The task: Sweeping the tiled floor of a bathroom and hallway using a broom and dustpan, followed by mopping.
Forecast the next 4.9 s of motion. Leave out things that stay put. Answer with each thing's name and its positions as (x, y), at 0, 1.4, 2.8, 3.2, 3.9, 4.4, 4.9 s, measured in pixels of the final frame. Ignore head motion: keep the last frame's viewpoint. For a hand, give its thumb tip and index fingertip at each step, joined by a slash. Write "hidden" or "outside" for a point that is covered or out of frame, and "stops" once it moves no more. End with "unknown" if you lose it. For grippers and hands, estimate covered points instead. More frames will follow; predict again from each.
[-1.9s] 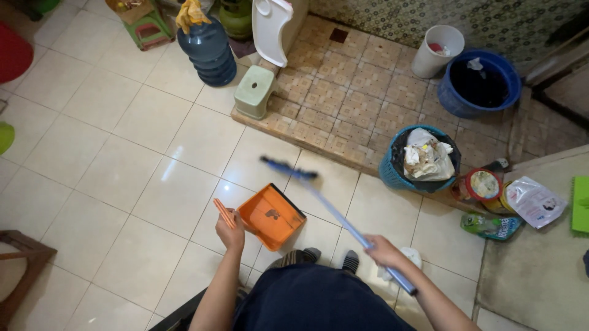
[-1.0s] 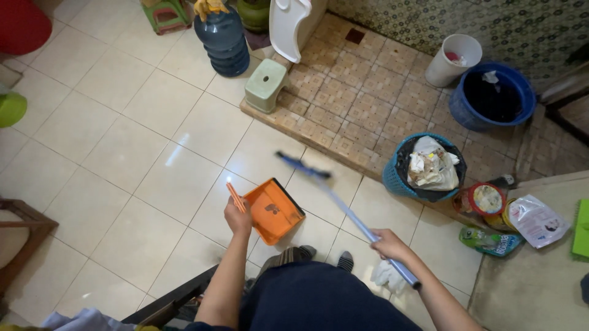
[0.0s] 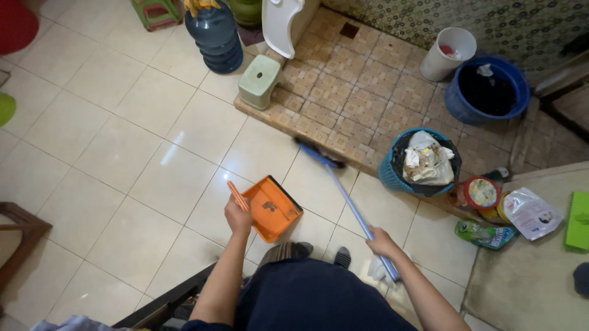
blue broom with black bristles: (344, 193) (312, 224) (352, 208) (315, 226) (322, 228) (351, 210) (302, 222)
left hand: (245, 196)/(243, 195) (243, 195)/(242, 196) (248, 199)/(246, 199) (258, 198)/(258, 197) (265, 199)/(263, 199) (259, 204)/(257, 204) (250, 205)/(248, 204)
right hand: (365, 241)/(363, 228) (356, 264)/(347, 252) (368, 250)/(366, 245) (360, 278)/(353, 261) (344, 278)/(346, 272) (370, 261)/(368, 245) (338, 260)/(331, 244)

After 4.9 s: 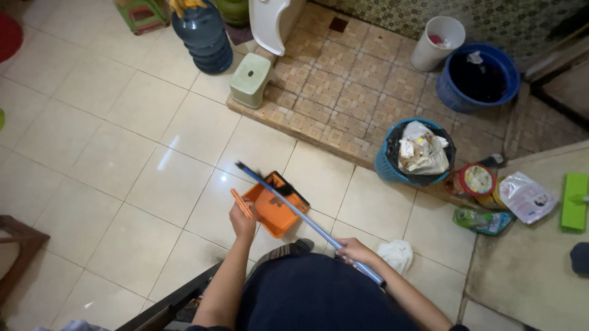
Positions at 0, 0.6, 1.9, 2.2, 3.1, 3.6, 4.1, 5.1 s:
blue broom with black bristles: (302, 216) (342, 191) (302, 219) (316, 192) (288, 226) (304, 151) (287, 227) (253, 205)
orange long-handled dustpan: (274, 206) (271, 210) (264, 218) (261, 217) (248, 234) (249, 232) (251, 241) (257, 251)
left hand: (249, 200)/(247, 200) (238, 209)/(235, 210) (232, 221)/(229, 222) (223, 229)/(220, 230) (207, 246)/(206, 248) (215, 254)/(214, 255) (218, 261)/(218, 262) (238, 278)/(235, 279)
right hand: (339, 252)/(331, 237) (363, 230)/(360, 219) (344, 240)/(335, 234) (357, 216)/(349, 211) (336, 236)/(326, 231) (336, 180)/(334, 179) (333, 230)/(329, 231) (291, 186)/(284, 190)

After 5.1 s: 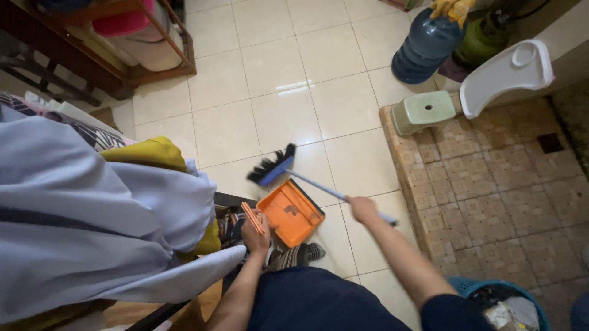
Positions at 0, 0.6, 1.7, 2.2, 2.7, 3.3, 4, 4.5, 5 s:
blue broom with black bristles: (315, 184) (339, 180) (356, 199) (310, 149) (355, 129) (360, 209) (341, 194) (358, 184) (330, 195)
orange long-handled dustpan: (290, 213) (297, 218) (283, 189) (293, 178) (297, 165) (306, 159) (310, 152) stops
left hand: (261, 213)/(258, 211) (271, 216)/(270, 213) (267, 178)/(266, 176) (278, 166)/(278, 172) (278, 158)/(276, 159) (294, 133)/(291, 132) (305, 134)/(303, 131) stops
right hand: (354, 204)/(345, 200) (396, 230)/(395, 220) (386, 244)/(379, 243) (328, 188)/(329, 191) (369, 163)/(368, 165) (364, 274)/(364, 277) (336, 237)/(336, 238) (350, 242)/(351, 234) (328, 236)/(327, 235)

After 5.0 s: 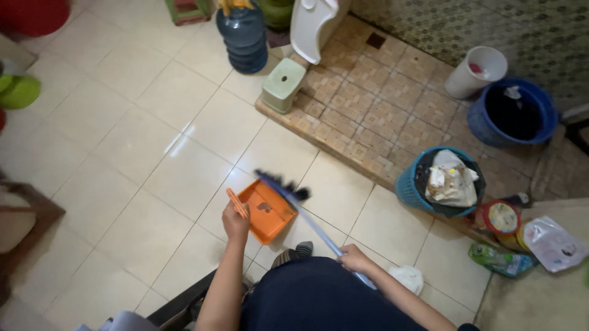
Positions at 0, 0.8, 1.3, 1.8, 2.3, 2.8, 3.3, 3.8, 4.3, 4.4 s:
blue broom with black bristles: (311, 222) (332, 208) (323, 212) (314, 207) (336, 237) outside outside outside outside outside
orange long-handled dustpan: (265, 211) (269, 207) (269, 207) (266, 205) (280, 215) (346, 237) (444, 280) (521, 312) outside outside
left hand: (245, 202)/(242, 205) (246, 201)/(243, 201) (245, 201)/(243, 201) (242, 201)/(241, 202) (252, 188)/(252, 185) (350, 218)/(353, 217) (486, 280)/(506, 285) outside outside outside
right hand: (340, 256)/(338, 255) (347, 248)/(348, 245) (359, 256)/(355, 253) (335, 243)/(334, 245) (380, 295)/(371, 295) outside outside outside outside outside

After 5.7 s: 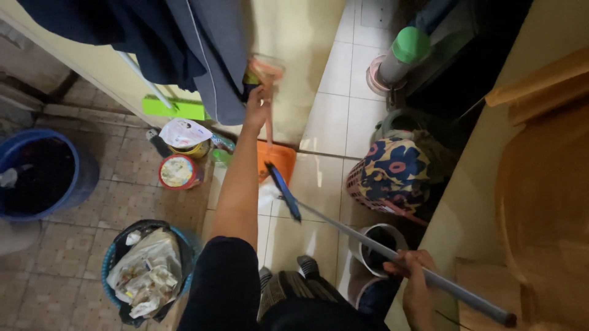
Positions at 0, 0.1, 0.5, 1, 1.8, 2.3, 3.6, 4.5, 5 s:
blue broom with black bristles: (345, 229) (349, 226) (347, 246) (330, 232) (352, 178) (344, 219) (226, 211) (218, 224) (290, 205)
teal trash basket with black liner: (149, 271) (149, 271) (149, 271) (149, 271) (149, 271) (149, 271) (149, 271) (168, 262) (223, 216)
left hand: (271, 94)/(265, 82) (271, 99)/(264, 88) (249, 222)/(249, 221) (249, 293)/(252, 289) (262, 269)/(264, 265) (280, 254)/(280, 250) (126, 324)/(129, 322) (128, 295)/(137, 292) (180, 237)/(189, 241)
right hand: (414, 254)/(406, 256) (412, 256)/(402, 263) (422, 281)/(415, 271) (346, 209)/(350, 210) (390, 165)/(390, 171) (348, 189)/(350, 192) (208, 212)/(208, 212) (211, 228)/(214, 224) (269, 194)/(272, 191)

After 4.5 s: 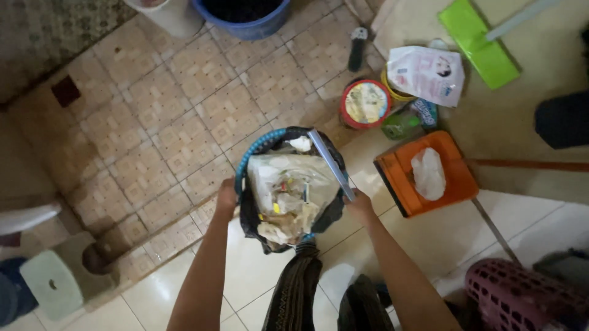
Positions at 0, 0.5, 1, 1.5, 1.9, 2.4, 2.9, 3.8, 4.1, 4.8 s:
blue broom with black bristles: (352, 199) (427, 258) (461, 268) (495, 293) outside outside outside outside outside outside
teal trash basket with black liner: (291, 188) (369, 204) (432, 204) (455, 206) stops
left hand: (235, 176)/(239, 177) (320, 179)/(317, 185) (390, 172)/(381, 178) (402, 178)/(394, 178) (407, 216)/(407, 216) (382, 225)/(385, 221) (325, 215)/(323, 212) (487, 232)/(488, 230) (456, 223)/(458, 222) (424, 216)/(424, 216)
right hand: (343, 197)/(347, 194) (418, 225)/(421, 223) (465, 236)/(464, 237) (507, 257)/(509, 254) outside outside outside outside outside outside

